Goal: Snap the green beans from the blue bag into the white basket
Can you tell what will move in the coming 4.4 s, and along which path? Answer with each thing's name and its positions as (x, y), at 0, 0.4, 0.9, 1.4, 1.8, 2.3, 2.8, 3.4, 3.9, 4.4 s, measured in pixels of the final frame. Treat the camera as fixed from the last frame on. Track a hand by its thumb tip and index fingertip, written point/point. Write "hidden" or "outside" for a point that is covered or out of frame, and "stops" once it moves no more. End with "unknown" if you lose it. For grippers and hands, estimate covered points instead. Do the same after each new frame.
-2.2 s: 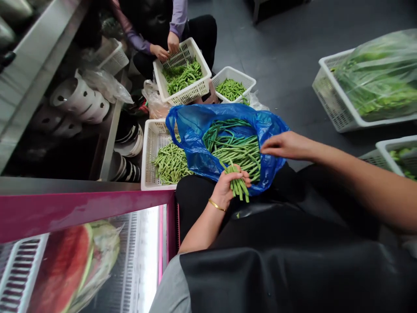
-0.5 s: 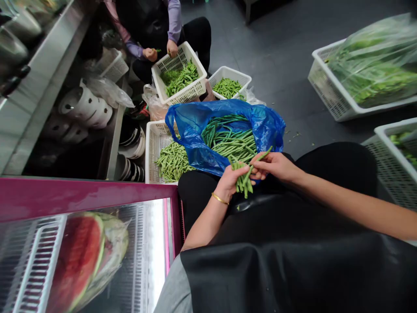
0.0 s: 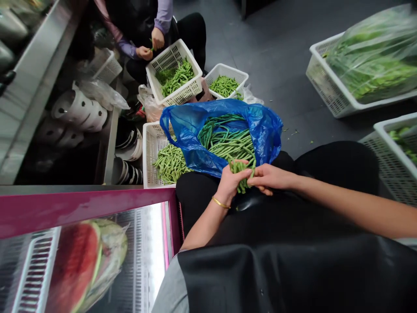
handful of snapped green beans: hidden hidden hidden hidden hidden hidden hidden (261, 174) (236, 160) (230, 153)
long green bean: hidden hidden hidden hidden hidden (248, 158) (253, 179) (263, 173) hidden hidden
left hand: (249, 168)/(244, 162) (260, 181)/(253, 179) (249, 179)/(248, 174) (166, 146)/(146, 141) (230, 140)/(233, 145) (256, 166)/(259, 167) (239, 160)/(240, 164) (267, 176)/(264, 182) (243, 151)/(244, 155) (238, 143)/(239, 148)
right hand: (247, 181)/(257, 184) (255, 176)/(259, 173) (264, 186)/(267, 187) (243, 137)/(248, 138) (242, 142)/(246, 142) (273, 194)/(276, 192) (247, 182)/(247, 184) (268, 156)/(267, 170) (247, 138)/(246, 138) (239, 155)/(248, 160)

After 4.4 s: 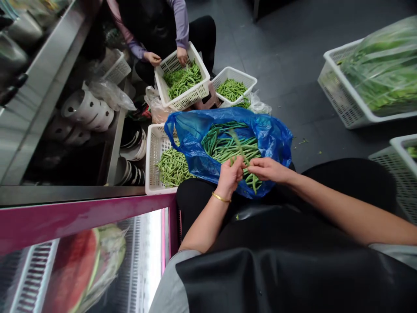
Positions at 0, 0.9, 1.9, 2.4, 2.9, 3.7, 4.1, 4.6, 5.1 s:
blue plastic bag of green beans: (229, 150) (229, 150) (229, 150) (229, 150) (228, 151) (229, 147) (219, 141) (229, 144) (243, 148)
handful of snapped green beans: (235, 165) (242, 186) (253, 188) (234, 172) (215, 159) (201, 149) (160, 138) (169, 136) (173, 145)
long green bean: (240, 150) (255, 177) (259, 189) hidden hidden hidden hidden hidden hidden
left hand: (244, 157)/(245, 161) (256, 179)/(258, 183) (273, 195)/(261, 195) (240, 158)/(241, 162) (223, 152)/(224, 150) (205, 149)/(200, 148) (165, 129)/(168, 132) (178, 134)/(179, 136) (183, 141)/(182, 143)

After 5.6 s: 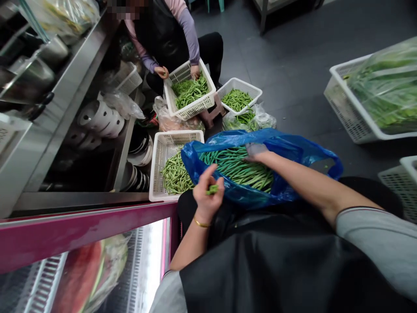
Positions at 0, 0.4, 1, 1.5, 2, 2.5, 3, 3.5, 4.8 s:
blue plastic bag of green beans: (253, 167) (248, 171) (250, 175) stops
handful of snapped green beans: (212, 189) (217, 172) (228, 188) (245, 193) (248, 208) (246, 202) (240, 203) (251, 209) (248, 197)
long green bean: hidden hidden hidden (248, 182) (267, 185) (259, 194) (263, 200) (255, 205) hidden
left hand: (222, 180)/(214, 164) (228, 171)/(226, 169) (238, 178)/(238, 179) (258, 182)/(258, 182) (266, 207)/(269, 210) (257, 193)/(252, 195) (253, 200)/(250, 191) (263, 221)/(253, 216) (259, 190)/(258, 192)
right hand: (243, 158)/(246, 148) (255, 175)/(250, 175) (263, 166)/(266, 166) (263, 207)/(272, 216) (274, 195)/(264, 187) (254, 194)/(256, 193) (257, 218)/(262, 218) (263, 208)/(257, 203) (260, 203)/(272, 208)

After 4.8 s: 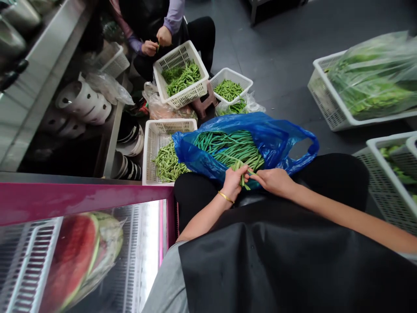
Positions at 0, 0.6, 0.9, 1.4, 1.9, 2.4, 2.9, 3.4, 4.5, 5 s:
handful of snapped green beans: (240, 173) (238, 186) (233, 185) (221, 168) (233, 171) (236, 171) (232, 167) (235, 170) (237, 175) (236, 173)
long green bean: (246, 169) (244, 165) (251, 160) (250, 157) (250, 153) (244, 176) hidden hidden hidden hidden
long green bean: hidden hidden hidden hidden hidden hidden (256, 157) (258, 151) (244, 146) (238, 153)
left hand: (251, 164)/(249, 168) (250, 186)/(256, 182) (249, 182)/(249, 184) (230, 160)/(228, 167) (246, 166)/(239, 167) (244, 167)/(239, 164) (243, 159)/(238, 161) (247, 162)/(245, 162) (252, 173)/(244, 177) (250, 168)/(246, 168)
right hand: (252, 178)/(262, 183) (271, 185)/(262, 185) (244, 157)/(248, 159) (240, 162)/(245, 164) (239, 167)/(242, 166) (240, 188)/(247, 188) (264, 147)/(259, 146) (268, 158)/(270, 159) (241, 163)/(251, 168) (246, 171)/(256, 170)

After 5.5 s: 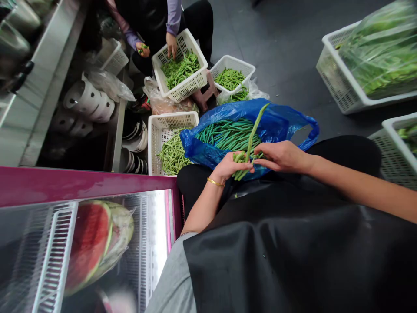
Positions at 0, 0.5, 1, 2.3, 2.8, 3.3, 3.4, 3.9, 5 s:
handful of snapped green beans: (240, 164) (251, 165) (253, 174) (246, 162) (255, 166) hidden hidden hidden hidden
long green bean: (254, 132) (262, 130) (269, 140) (253, 162) hidden hidden hidden hidden hidden
long green bean: hidden hidden hidden hidden hidden hidden hidden (247, 141) (266, 158)
left hand: (255, 166)/(251, 164) (269, 166)/(261, 163) (273, 177)/(265, 173) (260, 166)/(250, 158) (270, 164)/(261, 159) (178, 123)/(159, 111) (222, 137)/(215, 129) (244, 133)/(247, 138) (240, 148)/(242, 151)
right hand: (255, 163)/(253, 158) (265, 159)/(264, 167) (266, 132)/(265, 136) (253, 165)/(263, 166) (265, 147)/(273, 156) (259, 147)/(260, 147) (257, 143)/(258, 143) (250, 143)/(249, 143) (264, 156)/(266, 159)

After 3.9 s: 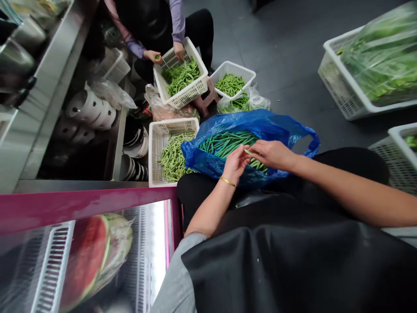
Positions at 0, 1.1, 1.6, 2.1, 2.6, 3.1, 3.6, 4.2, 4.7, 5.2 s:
blue plastic bag of green beans: (245, 146) (245, 146) (245, 146) (245, 146) (238, 147) stops
handful of snapped green beans: hidden (239, 173) (258, 188) (239, 161) (193, 117) (232, 160) (246, 184) (240, 181) (244, 180) (245, 180)
long green bean: (248, 152) (268, 173) (263, 191) hidden hidden hidden hidden hidden hidden hidden
long green bean: hidden hidden hidden hidden hidden (237, 140) (270, 159) (263, 161) (259, 170) (253, 184)
left hand: (245, 145)/(248, 149) (240, 162)/(242, 164) (262, 181)/(256, 188) (249, 160)/(242, 160) (201, 112)/(200, 118) (247, 155)/(247, 159) (262, 185)/(265, 184) (245, 171)/(249, 176) (258, 176)/(258, 181) (257, 177)/(251, 183)
right hand: (251, 155)/(250, 154) (265, 172)/(268, 173) (263, 191)/(274, 196) unknown

